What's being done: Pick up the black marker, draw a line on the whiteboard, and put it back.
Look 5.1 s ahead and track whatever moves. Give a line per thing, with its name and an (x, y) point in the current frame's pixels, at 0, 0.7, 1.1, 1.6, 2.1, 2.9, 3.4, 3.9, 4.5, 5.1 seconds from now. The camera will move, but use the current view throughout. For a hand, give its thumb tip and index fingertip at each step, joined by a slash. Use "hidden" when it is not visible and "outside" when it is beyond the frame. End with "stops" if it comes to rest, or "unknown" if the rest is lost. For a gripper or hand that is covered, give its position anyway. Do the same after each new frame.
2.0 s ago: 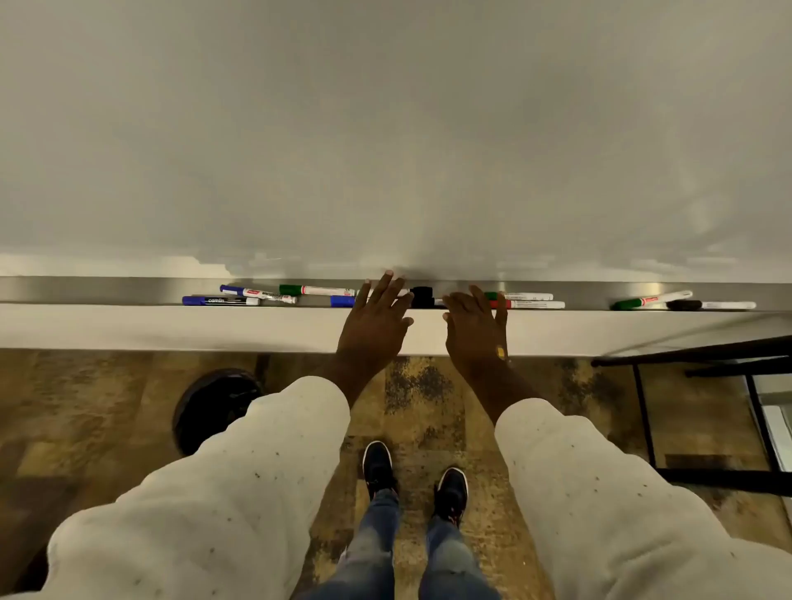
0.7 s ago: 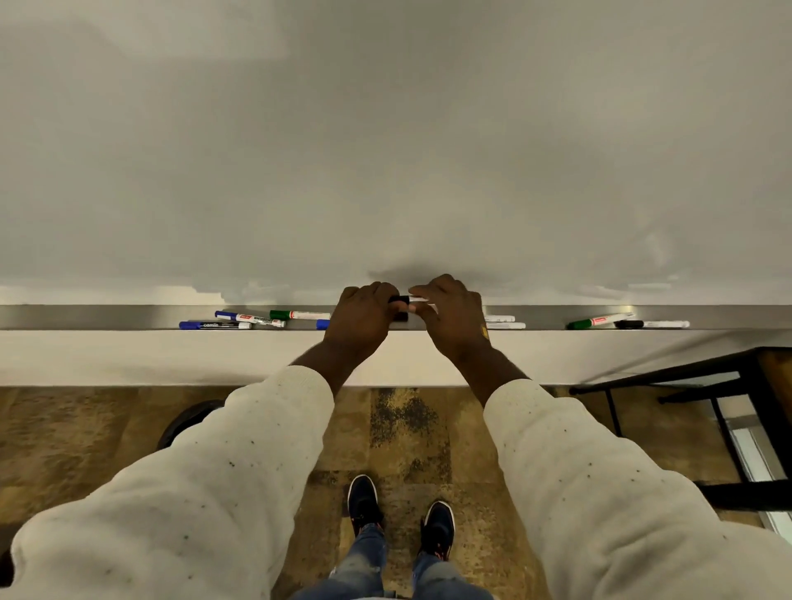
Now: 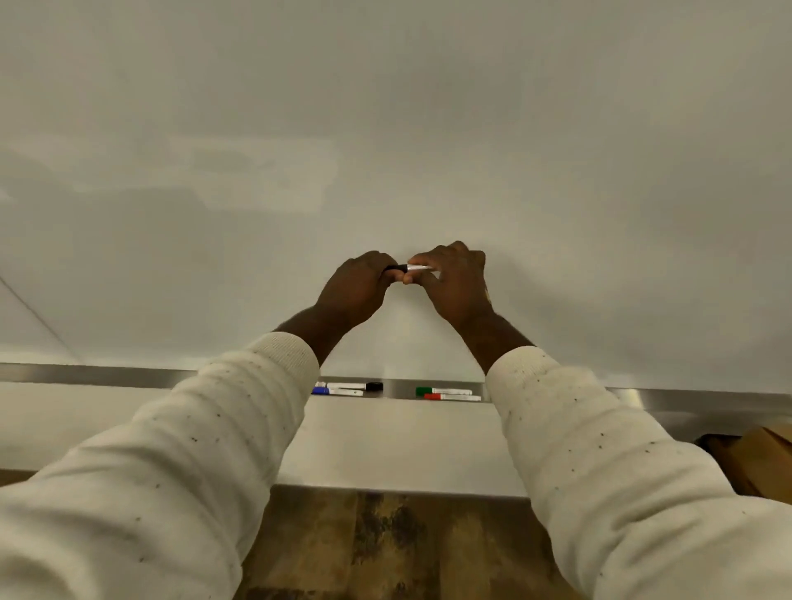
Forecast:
black marker with white barrel: (415, 268) (429, 118) (442, 54) (470, 10) outside (454, 99) (452, 77) (408, 111) (357, 159) (264, 203)
black marker cap: (396, 268) (344, 105) outside outside outside outside (366, 23) (361, 81) (324, 142) (220, 198)
left hand: (397, 270)/(394, 274) (350, 105)/(343, 112) outside outside outside outside (365, 27)/(364, 12) (359, 90)/(357, 72) (319, 148)/(318, 143) (217, 205)/(211, 199)
right hand: (408, 272)/(411, 266) (401, 97)/(416, 97) (437, 34)/outside outside outside (422, 59)/(423, 43) (454, 62)/(446, 33) (419, 99)/(410, 76) (377, 151)/(362, 133) (277, 203)/(257, 191)

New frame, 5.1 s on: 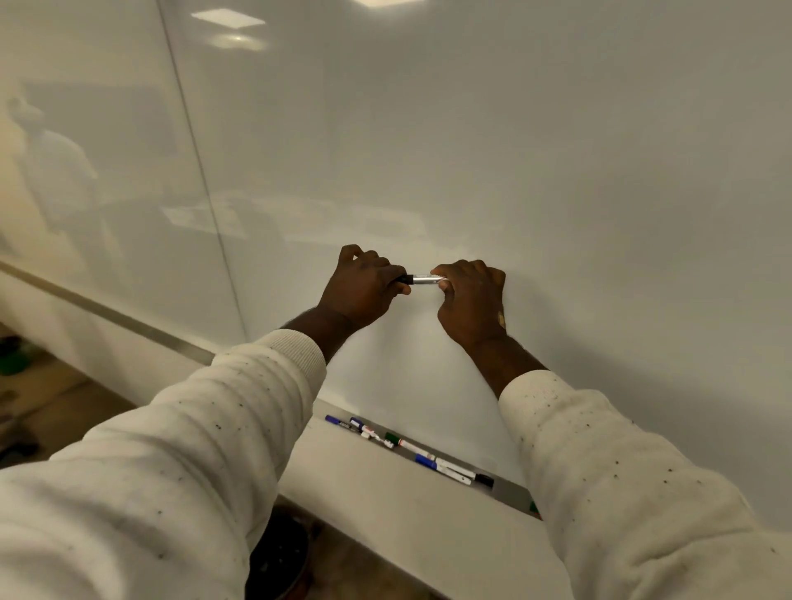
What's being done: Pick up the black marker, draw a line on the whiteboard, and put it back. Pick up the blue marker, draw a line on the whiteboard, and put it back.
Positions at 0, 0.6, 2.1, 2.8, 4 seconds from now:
black marker with white barrel: (423, 280) (339, 334) (275, 563) (275, 563) hidden
black marker cap: (405, 280) (290, 335) hidden hidden hidden
left hand: (401, 285)/(397, 279) (288, 340)/(287, 337) (231, 430)/(229, 404) (313, 427)/(315, 391) (418, 469)/(419, 450)
right hand: (446, 290)/(434, 278) (326, 341)/(321, 329) (243, 429)/(267, 401) (326, 419)/(352, 397) (462, 484)/(466, 475)

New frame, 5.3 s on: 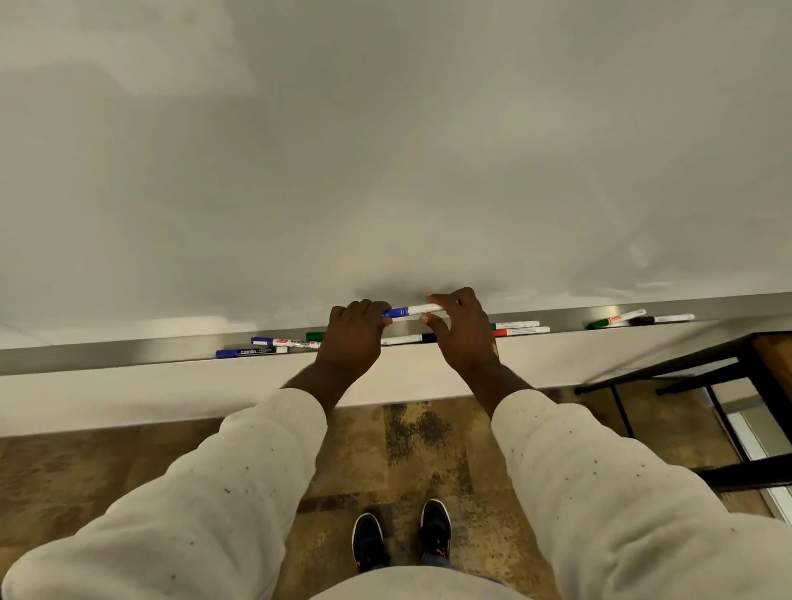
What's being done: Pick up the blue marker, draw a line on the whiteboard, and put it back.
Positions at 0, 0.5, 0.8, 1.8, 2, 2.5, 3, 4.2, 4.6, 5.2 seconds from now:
blue marker with white barrel: (412, 310) (429, 282) (462, 266) (535, 149) (573, 95) outside outside (629, 58) (560, 133) (515, 191)
blue marker cap: (392, 313) (406, 285) (436, 266) (500, 152) (502, 94) outside outside (501, 15) (455, 127) (478, 191)
left hand: (383, 318)/(383, 311) (404, 293)/(398, 281) (436, 276)/(428, 263) (506, 158)/(498, 151) (531, 94)/(502, 92) outside outside (532, 15)/outside (470, 142)/(457, 114) (489, 202)/(478, 179)
right hand: (427, 313)/(431, 299) (429, 288)/(438, 270) (464, 279)/(471, 259) (543, 162)/(553, 154) (562, 99)/(584, 100) outside outside (642, 69)/(638, 32) (587, 146)/(583, 118) (550, 202)/(541, 181)

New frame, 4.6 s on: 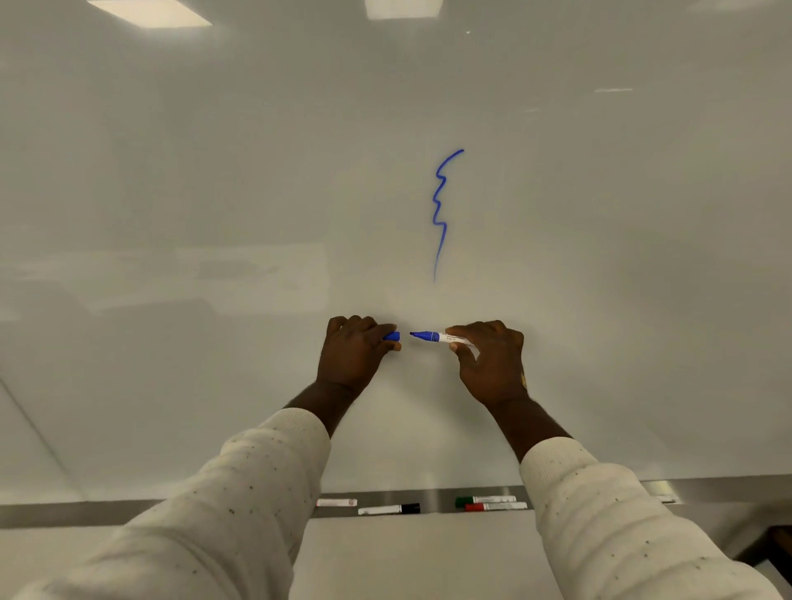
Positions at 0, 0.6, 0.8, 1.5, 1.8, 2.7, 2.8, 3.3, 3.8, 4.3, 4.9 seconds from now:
blue marker with white barrel: (444, 339) (433, 372) (437, 383) (402, 409) (361, 431) (286, 489) (286, 487) (241, 494) (180, 506) (181, 522) (169, 521)
blue marker cap: (392, 336) (413, 373) (418, 384) (387, 411) (344, 431) (268, 490) (267, 489) (222, 494) (162, 504) (164, 515) (148, 519)
left hand: (394, 344)/(387, 330) (412, 378)/(406, 365) (418, 390)/(412, 378) (387, 414)/(383, 409) (341, 432)/(338, 426) (255, 485)/(261, 479) (256, 484)/(262, 478) (204, 492)/(211, 481) (150, 498)/(150, 492) (159, 510)/(159, 504) (230, 514)/(232, 517)
right hand: (455, 345)/(450, 331) (450, 378)/(444, 365) (455, 388)/(449, 378) (421, 414)/(414, 405) (374, 436)/(369, 425) (307, 489)/(307, 479) (306, 487)/(307, 476) (261, 491)/(262, 484) (203, 499)/(203, 496) (198, 512)/(198, 514) (241, 513)/(237, 515)

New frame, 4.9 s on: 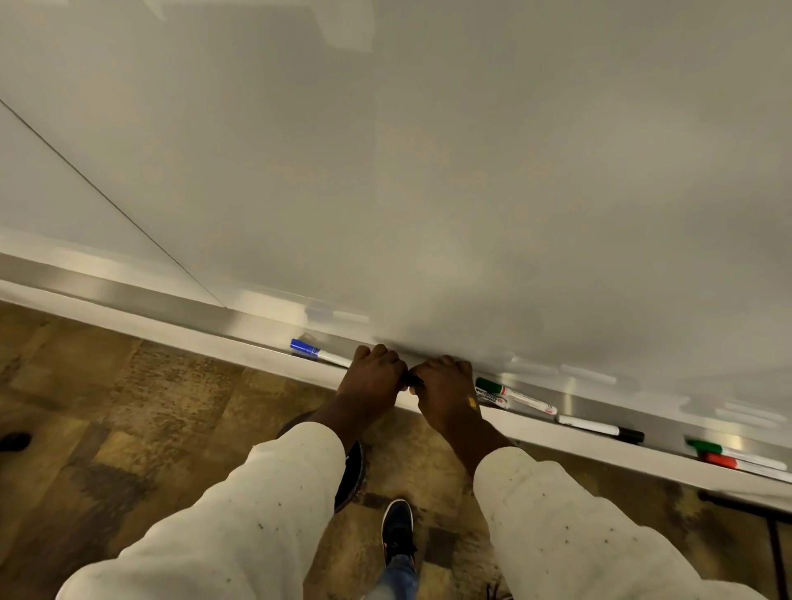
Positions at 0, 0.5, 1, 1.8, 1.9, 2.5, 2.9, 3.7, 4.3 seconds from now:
blue Expo marker with dark label: (413, 381) (480, 399) (536, 412) outside outside hidden hidden hidden hidden
blue Expo marker cap: hidden hidden (489, 389) (752, 496) outside hidden hidden hidden hidden
left hand: (402, 378)/(400, 377) (441, 390)/(449, 381) (475, 392)/(484, 385) (761, 497)/(753, 489) outside unknown
right hand: (418, 384)/(411, 382) (480, 401)/(464, 389) (518, 400)/(503, 384) outside/(776, 498) outside unknown

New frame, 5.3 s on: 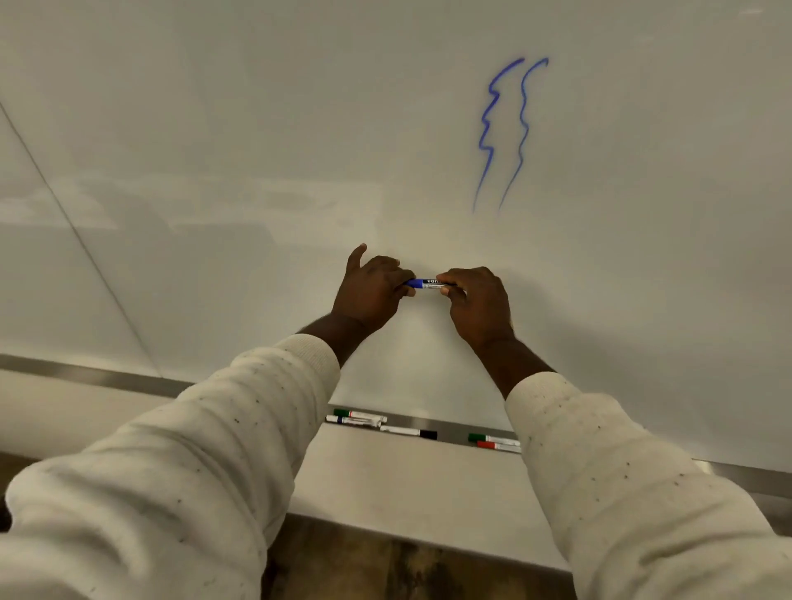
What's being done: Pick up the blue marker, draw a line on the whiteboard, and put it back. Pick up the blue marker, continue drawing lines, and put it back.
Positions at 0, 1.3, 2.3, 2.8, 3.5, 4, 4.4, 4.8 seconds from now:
blue Expo marker with dark label: (431, 285) (258, 370) (232, 400) (260, 405) (280, 403) (270, 400) stops
blue Expo marker cap: (415, 283) (242, 367) (214, 394) (240, 400) (244, 394) (253, 395) stops
left hand: (406, 289)/(409, 281) (232, 366)/(237, 360) (202, 392)/(208, 384) (224, 395)/(232, 393) (279, 393)/(280, 390) (327, 422)/(331, 411) stops
right hand: (447, 289)/(442, 279) (266, 371)/(269, 366) (249, 407)/(249, 396) (278, 406)/(279, 405) (309, 407)/(317, 403) (355, 429)/(356, 419) stops

